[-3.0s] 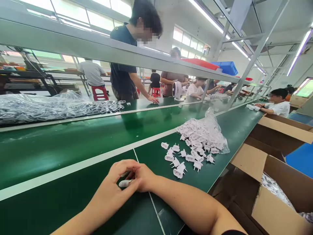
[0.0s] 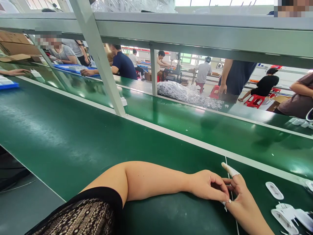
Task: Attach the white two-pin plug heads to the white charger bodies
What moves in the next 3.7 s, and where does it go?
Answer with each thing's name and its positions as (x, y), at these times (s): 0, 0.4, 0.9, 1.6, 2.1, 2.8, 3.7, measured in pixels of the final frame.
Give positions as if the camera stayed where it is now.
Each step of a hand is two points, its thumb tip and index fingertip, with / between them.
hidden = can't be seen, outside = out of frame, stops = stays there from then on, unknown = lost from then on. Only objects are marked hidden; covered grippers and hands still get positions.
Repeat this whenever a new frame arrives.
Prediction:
left hand: (233, 204)/(226, 201) (228, 202)/(228, 204) (232, 202)/(224, 191) (229, 201)/(230, 202) (228, 202)/(228, 202) (228, 203)/(225, 199) (224, 198)/(225, 202)
right hand: (219, 192)/(222, 165) (221, 192)/(217, 168) (219, 184)/(219, 168) (222, 191)/(217, 169) (222, 192)/(215, 170) (219, 190)/(213, 170) (217, 192)/(210, 169)

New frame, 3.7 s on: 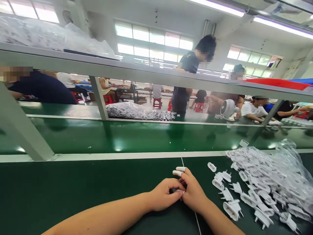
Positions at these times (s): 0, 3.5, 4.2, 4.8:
white charger body: hidden (211, 145) (211, 145) (195, 142)
white two-pin plug head: (212, 167) (204, 165) (195, 167) (191, 170)
right hand: (181, 193)/(172, 175) (195, 169)/(195, 160) (196, 176)/(195, 167) (192, 176)/(189, 163)

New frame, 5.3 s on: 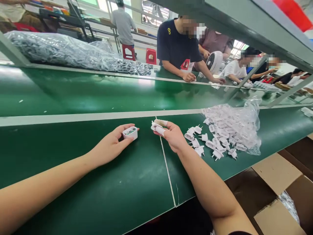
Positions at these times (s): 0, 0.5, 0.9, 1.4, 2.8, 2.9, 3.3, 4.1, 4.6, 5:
white charger body: (130, 133) (130, 149) (131, 149) (130, 150) (121, 152) (120, 153) (118, 153) (82, 153) (94, 146) (89, 146)
white two-pin plug head: (156, 127) (113, 134) (98, 136) (98, 139) (60, 152) (58, 153) (49, 156) hidden (22, 139) (19, 138)
left hand: (137, 136)/(134, 125) (139, 155)/(141, 148) (139, 155)/(142, 150) (139, 156)/(143, 148) (141, 156)/(142, 152) (141, 156)/(143, 152) (141, 156)/(142, 153) (123, 155)/(132, 148) (135, 152)/(136, 141) (135, 152)/(137, 142)
right hand: (153, 129)/(154, 122) (145, 132)/(146, 128) (135, 144)/(143, 138) (138, 145)/(142, 139) (138, 147)/(130, 147) (139, 147)/(132, 146) (138, 148)/(134, 142) (134, 151)/(127, 146) (135, 149)/(137, 142) (135, 149)/(137, 143)

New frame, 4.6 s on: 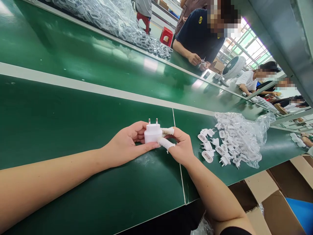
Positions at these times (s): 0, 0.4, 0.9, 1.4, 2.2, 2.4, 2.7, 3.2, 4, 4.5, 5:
white charger body: hidden hidden hidden hidden (138, 74) (130, 74) (150, 62) stops
white two-pin plug head: hidden hidden hidden hidden (141, 70) (130, 67) (158, 49) stops
left hand: (161, 145)/(156, 132) (162, 145)/(157, 132) (159, 144)/(156, 132) (159, 141)/(154, 138) (141, 75)/(128, 70) (133, 73)/(112, 64) (152, 125)/(148, 111) (155, 141)/(157, 134) (157, 143)/(158, 136) (157, 141)/(157, 139) (158, 143)/(157, 140)
right hand: (156, 141)/(158, 133) (156, 140)/(158, 134) (156, 140)/(157, 134) (153, 143)/(158, 148) (155, 132)/(156, 124) (155, 132)/(155, 124) (152, 135)/(150, 131) (152, 143)/(146, 140) (150, 142)/(151, 141) (150, 141)/(153, 140) (150, 141)/(155, 143)

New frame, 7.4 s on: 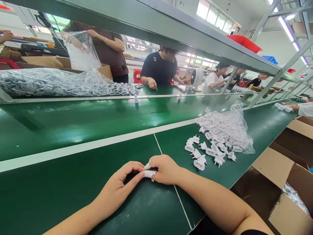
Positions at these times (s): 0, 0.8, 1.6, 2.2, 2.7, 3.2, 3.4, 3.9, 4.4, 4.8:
right hand: (143, 176)/(145, 175) (144, 176)/(145, 175) (143, 176)/(145, 175) (143, 177)/(145, 176) (146, 175)/(153, 177) (143, 177)/(150, 178) stops

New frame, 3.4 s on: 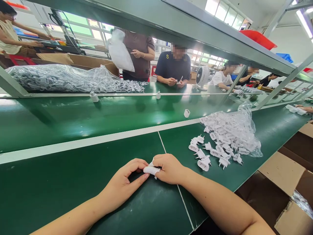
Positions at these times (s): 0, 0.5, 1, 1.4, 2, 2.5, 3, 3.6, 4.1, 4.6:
white charger body: (187, 113) (187, 113) (187, 113) (187, 113) (187, 113) (187, 113) (154, 116) (155, 166) (145, 172) (145, 173)
white two-pin plug head: (194, 148) (194, 148) (194, 148) (194, 148) (194, 148) (192, 141) (185, 148) (169, 148) (159, 160) (157, 167)
left hand: (148, 173)/(150, 172) (148, 173)/(150, 171) (148, 173)/(149, 172) (147, 171)/(150, 173) (146, 172)/(145, 182) (146, 147)/(144, 149) (159, 118)/(151, 114) (155, 168)/(150, 161) (150, 178)/(149, 171) (150, 177)/(151, 171)
right hand: (145, 173)/(152, 175) (147, 173)/(152, 176) (148, 172)/(153, 176) (150, 172)/(153, 175) (149, 170)/(151, 170) (189, 147)/(185, 142) (180, 150)/(179, 142) (167, 146)/(158, 143) (170, 156)/(164, 151) (160, 171)/(156, 159)

